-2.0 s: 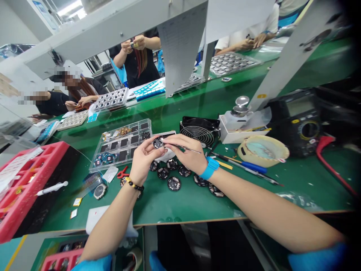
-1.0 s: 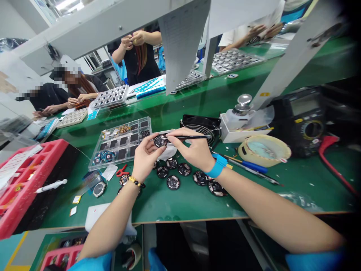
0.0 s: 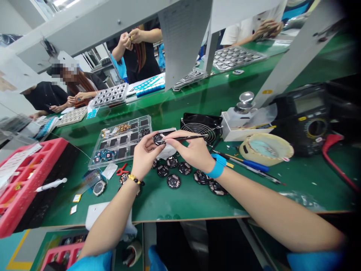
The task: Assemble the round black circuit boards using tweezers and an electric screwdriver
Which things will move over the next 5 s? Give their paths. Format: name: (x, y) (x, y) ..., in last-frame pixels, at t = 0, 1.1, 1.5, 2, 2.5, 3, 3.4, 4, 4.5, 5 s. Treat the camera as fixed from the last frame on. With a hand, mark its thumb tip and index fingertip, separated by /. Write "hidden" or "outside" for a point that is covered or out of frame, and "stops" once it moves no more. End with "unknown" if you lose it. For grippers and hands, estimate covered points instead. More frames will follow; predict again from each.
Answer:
metal tweezers: (185, 138) (185, 136) (188, 134) (180, 138) (180, 140) (188, 133) (180, 136) (186, 135) (187, 131) (187, 131)

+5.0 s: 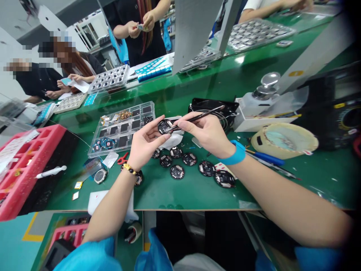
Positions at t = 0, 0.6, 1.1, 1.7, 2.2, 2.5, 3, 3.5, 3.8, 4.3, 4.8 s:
metal tweezers: (199, 117) (203, 111) (203, 118) (188, 139) (190, 135) (191, 135) (199, 123) (198, 119) (198, 119) (198, 115) (190, 117)
round black circuit board: (165, 126) (165, 127) (162, 125) (160, 129) (162, 129) (162, 130) (163, 128) (163, 127) (163, 127) (164, 128) (158, 137)
left hand: (172, 137)/(166, 116) (172, 136)/(165, 116) (170, 133)/(161, 117) (166, 135)/(155, 125) (167, 134)/(157, 126) (167, 135)/(158, 126) (168, 135)/(158, 123) (170, 135)/(159, 122) (170, 135)/(159, 123) (171, 135)/(159, 123) (158, 123)/(167, 126)
right hand: (176, 122)/(174, 125) (186, 113)/(181, 117) (178, 122)/(175, 121) (170, 137)/(166, 134) (174, 132)/(168, 133) (174, 133)/(169, 133) (179, 122)/(175, 123) (177, 121)/(175, 123) (176, 120)/(175, 124) (179, 115)/(176, 120) (179, 117)/(175, 117)

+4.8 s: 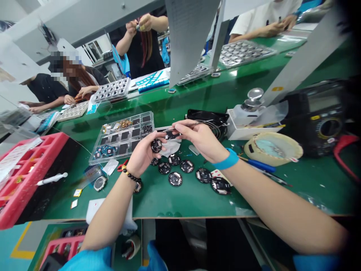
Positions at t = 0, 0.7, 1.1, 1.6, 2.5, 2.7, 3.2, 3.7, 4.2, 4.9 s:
metal tweezers: (185, 127) (187, 128) (189, 126) (191, 123) (190, 128) (190, 128) (189, 128) (192, 124) (189, 127) (180, 140)
left hand: (157, 132)/(165, 135) (163, 140)/(166, 145) (162, 141)/(164, 146) (156, 135)/(157, 127) (170, 142)/(163, 129) (170, 142)/(163, 130) (171, 144)/(165, 132) (172, 143)/(165, 136) (166, 136)/(165, 140) (150, 130)/(155, 132)
right hand: (175, 127)/(172, 127) (171, 130)/(172, 134) (175, 126)/(178, 132) (175, 124)/(174, 128) (172, 130)/(170, 133) (172, 129)/(171, 135) (171, 130)/(170, 135) (174, 125)/(173, 129) (173, 126)/(173, 132) (166, 143)/(164, 134)

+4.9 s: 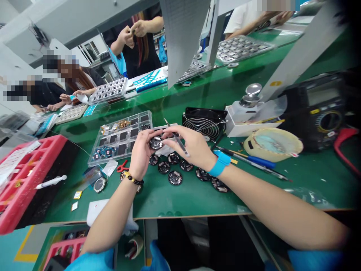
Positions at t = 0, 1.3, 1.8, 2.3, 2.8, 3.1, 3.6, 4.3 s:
metal tweezers: (178, 139) (171, 144) (179, 156) (179, 146) (181, 144) (180, 146) (178, 149) (178, 149)
round black circuit board: (156, 143) (160, 143) (175, 159) stops
left hand: (148, 130)/(153, 132) (165, 143)/(155, 127) (139, 126)/(139, 133) (146, 129)/(147, 128) (127, 126)/(132, 146) (118, 126)/(121, 135) (29, 265)/(30, 253) (73, 226)/(75, 227)
right hand: (164, 142)/(162, 133) (162, 151)/(160, 140) (177, 164)/(172, 156) (166, 149)/(168, 142) (168, 141)/(168, 141) (167, 145)/(167, 144) (166, 149)/(164, 145) (165, 149)/(166, 144)

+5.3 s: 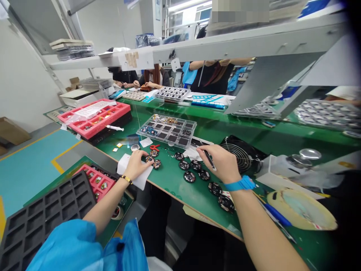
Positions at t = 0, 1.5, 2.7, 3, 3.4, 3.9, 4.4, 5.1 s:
metal tweezers: (209, 157) (219, 152) (216, 155) (217, 154) (218, 155) (216, 156) (219, 153) (218, 153)
round black circuit board: (148, 159) (200, 141) (198, 143) (198, 143) (198, 142) (199, 145) stops
left hand: (152, 161)/(148, 157) (203, 143)/(198, 140) (201, 145)/(200, 142) (200, 145)/(199, 142) (201, 145)/(199, 142) (201, 146)/(200, 144) stops
right hand: (198, 152)/(199, 150) (209, 143)/(201, 143) (206, 147)/(200, 143) (206, 147)/(199, 142) (206, 146)/(199, 143) (206, 148)/(200, 147) (207, 147)/(202, 148) (208, 145)/(203, 147)

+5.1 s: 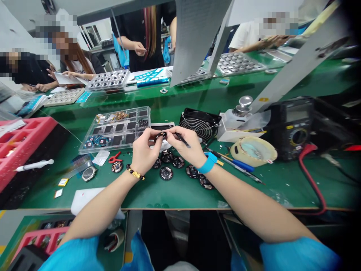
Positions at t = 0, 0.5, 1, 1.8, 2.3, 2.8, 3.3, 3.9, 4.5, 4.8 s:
metal tweezers: (180, 138) (181, 139) (184, 135) (181, 136) (176, 140) (177, 139) (172, 143) stops
left hand: (163, 137)/(162, 135) (163, 137)/(161, 134) (163, 135)/(157, 133) (164, 133)/(154, 131) (162, 132)/(154, 130) (162, 132)/(162, 128) (160, 133)/(157, 128) stops

